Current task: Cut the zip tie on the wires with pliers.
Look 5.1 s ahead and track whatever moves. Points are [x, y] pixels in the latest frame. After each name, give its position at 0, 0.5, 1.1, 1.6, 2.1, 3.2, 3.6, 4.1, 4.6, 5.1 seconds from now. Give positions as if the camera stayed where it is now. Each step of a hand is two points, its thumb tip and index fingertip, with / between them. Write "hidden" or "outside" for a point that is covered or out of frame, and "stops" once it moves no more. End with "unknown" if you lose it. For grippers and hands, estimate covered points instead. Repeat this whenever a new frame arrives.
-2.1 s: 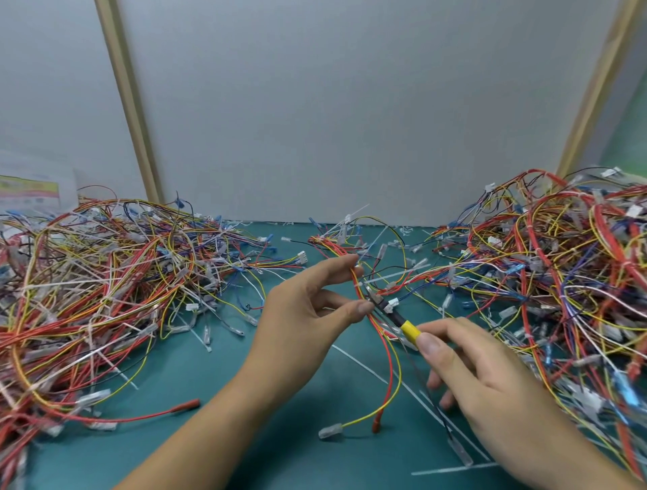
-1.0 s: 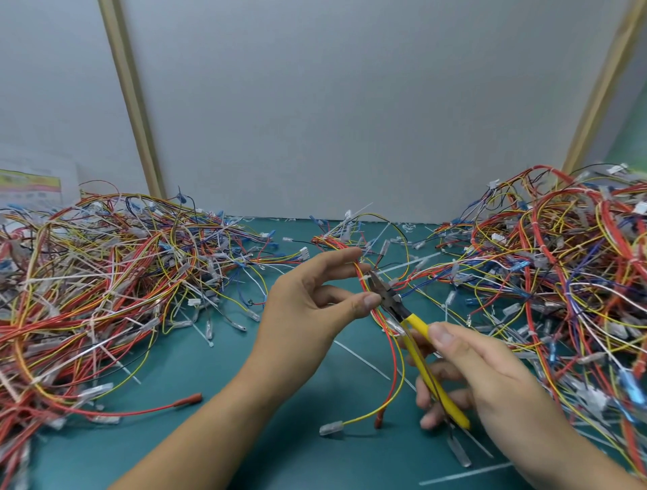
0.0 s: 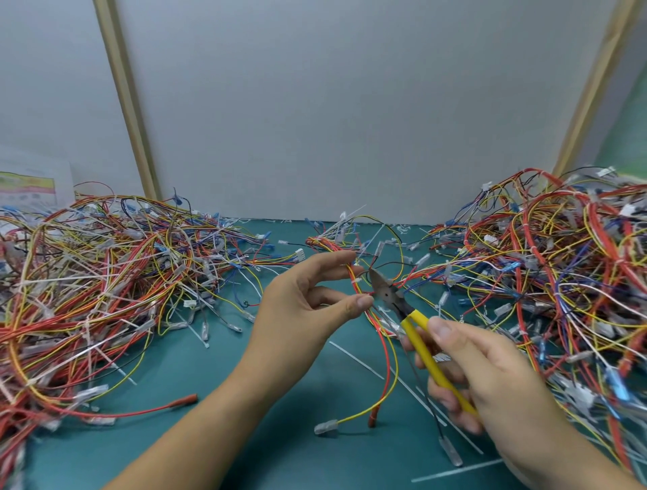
yellow-handled cutting pliers: [416, 326] [425, 302] [439, 302] [413, 327] [416, 338] [423, 340] [435, 318] [443, 309] [424, 311] [416, 316]
red and yellow wire harness: [362, 295] [341, 297] [347, 301] [368, 304] [373, 306] [377, 310] [343, 311] [348, 314] [382, 343] [372, 344]
left hand: [371, 302]/[358, 258] [340, 290]/[326, 267] [353, 298]/[332, 270] [376, 307]/[366, 258] [379, 308]/[369, 256] [386, 314]/[374, 261] [328, 278]/[329, 273] [342, 294]/[336, 285] [399, 346]/[396, 335] [379, 345]/[389, 334]
right hand: [429, 324]/[401, 346] [457, 316]/[406, 311] [460, 315]/[412, 306] [431, 327]/[404, 337] [430, 326]/[405, 362] [437, 320]/[400, 355] [436, 318]/[410, 327] [418, 332]/[418, 324] [406, 332]/[406, 324] [400, 338]/[398, 324]

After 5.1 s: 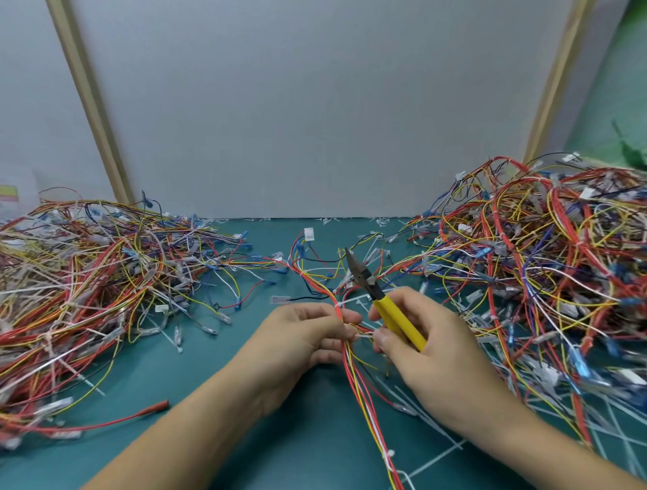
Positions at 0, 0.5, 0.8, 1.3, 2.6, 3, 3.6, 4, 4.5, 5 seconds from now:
yellow-handled cutting pliers: [387, 308] [400, 300] [401, 301] [389, 332] [388, 335] [388, 336] [397, 318] [406, 300] [399, 307] [416, 297]
red and yellow wire harness: [346, 338] [357, 337] [341, 324] [337, 318] [350, 319] [351, 320] [328, 321] [329, 324] [352, 343] [367, 343]
left hand: [353, 339]/[364, 327] [355, 336]/[322, 306] [343, 319]/[338, 289] [341, 316]/[334, 267] [359, 323]/[346, 257] [359, 320]/[344, 259] [310, 284]/[317, 294] [330, 296]/[328, 303] [367, 339]/[375, 347] [382, 358]/[369, 337]
right hand: [373, 331]/[369, 317] [380, 326]/[381, 311] [377, 310]/[378, 308] [389, 314]/[375, 347] [387, 314]/[373, 352] [387, 313]/[375, 353] [385, 308]/[379, 342] [388, 321]/[383, 311] [379, 332]/[377, 321] [396, 327]/[394, 314]

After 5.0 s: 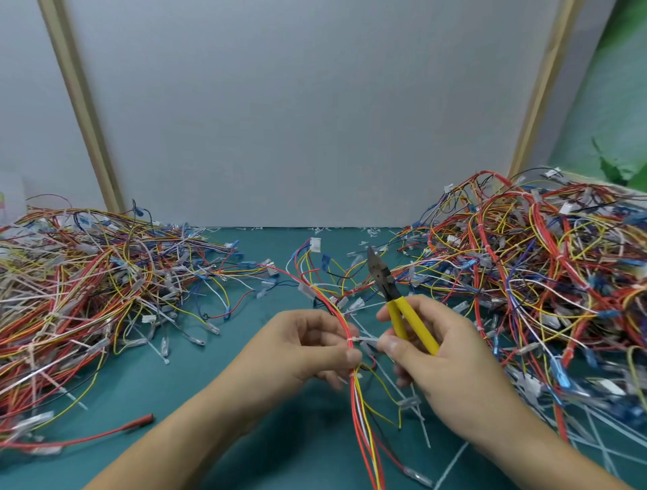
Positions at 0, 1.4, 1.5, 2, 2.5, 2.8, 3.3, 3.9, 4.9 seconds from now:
yellow-handled cutting pliers: [400, 308] [376, 352] [376, 352] [390, 327] [403, 302] [393, 302] [396, 302] [399, 299] [361, 362]
red and yellow wire harness: [352, 354] [335, 327] [336, 328] [327, 330] [298, 343] [313, 353] [325, 354] [334, 343] [298, 329]
left hand: [366, 369]/[354, 348] [333, 315]/[337, 282] [334, 315]/[338, 281] [337, 315]/[332, 301] [306, 304]/[281, 309] [332, 326]/[295, 306] [348, 336]/[321, 305] [344, 306]/[326, 342] [311, 296]/[306, 306]
right hand: [381, 338]/[378, 325] [377, 326]/[362, 356] [379, 326]/[361, 358] [396, 315]/[374, 338] [382, 324]/[375, 315] [366, 331]/[361, 316] [367, 323]/[367, 311] [372, 321]/[373, 308] [357, 342]/[336, 398]

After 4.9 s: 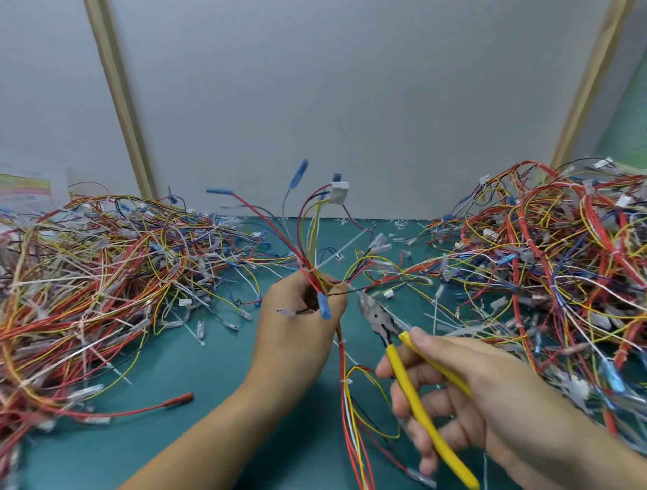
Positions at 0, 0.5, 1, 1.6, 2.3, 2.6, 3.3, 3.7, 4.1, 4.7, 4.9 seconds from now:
yellow-handled cutting pliers: [404, 354] [406, 355] [409, 349] [408, 351] [407, 352] [408, 352] [411, 365] [443, 315] [469, 281] [441, 297] [435, 300]
red and yellow wire harness: [334, 318] [338, 321] [341, 324] [341, 327] [343, 327] [343, 328] [336, 331] [337, 334] [364, 337] [374, 343] [376, 348]
left hand: [347, 286]/[342, 295] [353, 286]/[353, 298] [352, 289]/[351, 299] [348, 291]/[349, 297] [351, 294]/[353, 298] [351, 294]/[347, 307] [345, 299]/[335, 281] [373, 292]/[362, 266] [384, 316]/[399, 284] [399, 333]/[394, 265] [406, 339]/[403, 267]
right hand: [400, 333]/[377, 388] [401, 331]/[375, 384] [407, 326]/[378, 378] [407, 328]/[377, 381] [405, 327]/[376, 381] [405, 329]/[379, 383] [401, 340]/[383, 394] [430, 321]/[410, 330] [428, 312]/[427, 297] [418, 324]/[414, 309] [406, 330]/[410, 311]

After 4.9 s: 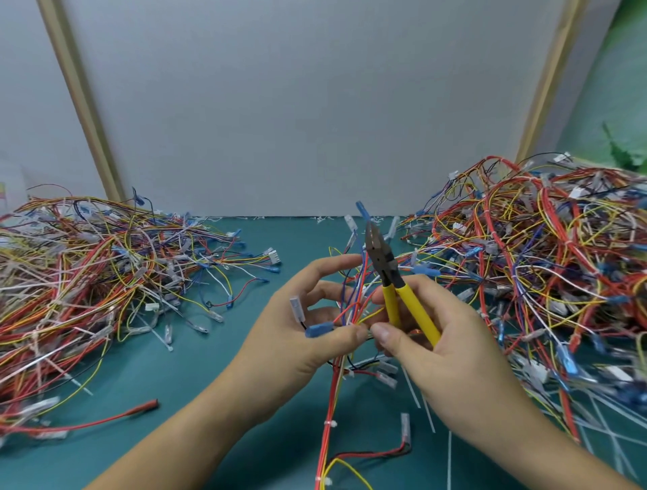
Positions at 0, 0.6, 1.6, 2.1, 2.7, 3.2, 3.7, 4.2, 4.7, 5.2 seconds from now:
yellow-handled cutting pliers: [398, 293] [419, 284] [482, 252] [481, 251] [394, 318] [386, 325] [385, 325] [385, 324] [432, 288] [427, 287]
red and yellow wire harness: [342, 343] [359, 340] [341, 335] [343, 334] [333, 317] [336, 318] [339, 318] [342, 320] [285, 350] [285, 350]
left hand: [370, 333]/[367, 262] [349, 300]/[348, 250] [351, 307]/[348, 314] [341, 302]/[350, 305] [323, 283]/[328, 258] [323, 280]/[326, 253] [327, 282]/[328, 256] [326, 283]/[328, 257] [214, 265]/[203, 245] [368, 335]/[367, 305]
right hand: [372, 324]/[373, 305] [385, 315]/[393, 293] [444, 267]/[448, 256] [470, 256]/[444, 266] [384, 317]/[372, 337] [377, 329]/[370, 351] [377, 328]/[371, 349] [371, 323]/[382, 351] [421, 269]/[405, 298] [403, 302]/[397, 300]

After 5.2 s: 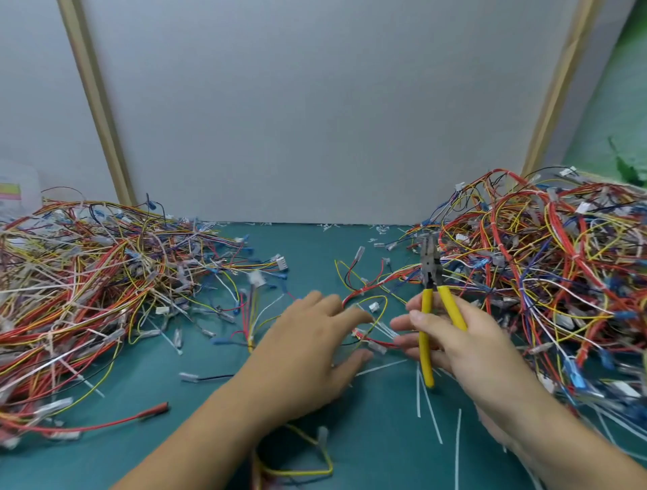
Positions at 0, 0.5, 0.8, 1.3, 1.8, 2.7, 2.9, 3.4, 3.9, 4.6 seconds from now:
yellow-handled cutting pliers: [436, 298] [427, 297] [427, 296] [417, 303] [440, 291] [397, 333] [407, 323] [413, 315] [391, 339] [393, 343]
red and yellow wire harness: [251, 349] [235, 347] [248, 355] [249, 354] [252, 341] [281, 374] [333, 359] [344, 334] [303, 360] [304, 361]
left hand: [377, 344]/[376, 314] [341, 296]/[344, 308] [357, 311]/[366, 305] [359, 342]/[369, 316] [371, 331]/[373, 324] [331, 306]/[331, 307] [363, 313]/[348, 318] [356, 319]/[358, 310] [326, 285]/[341, 285] [332, 283]/[333, 287]
right hand: [412, 312]/[406, 310] [401, 319]/[396, 309] [392, 326]/[393, 312] [385, 340]/[391, 323] [397, 324]/[406, 309] [396, 327]/[377, 353] [405, 314]/[384, 341] [415, 307]/[388, 335] [387, 325]/[379, 361] [383, 340]/[394, 372]

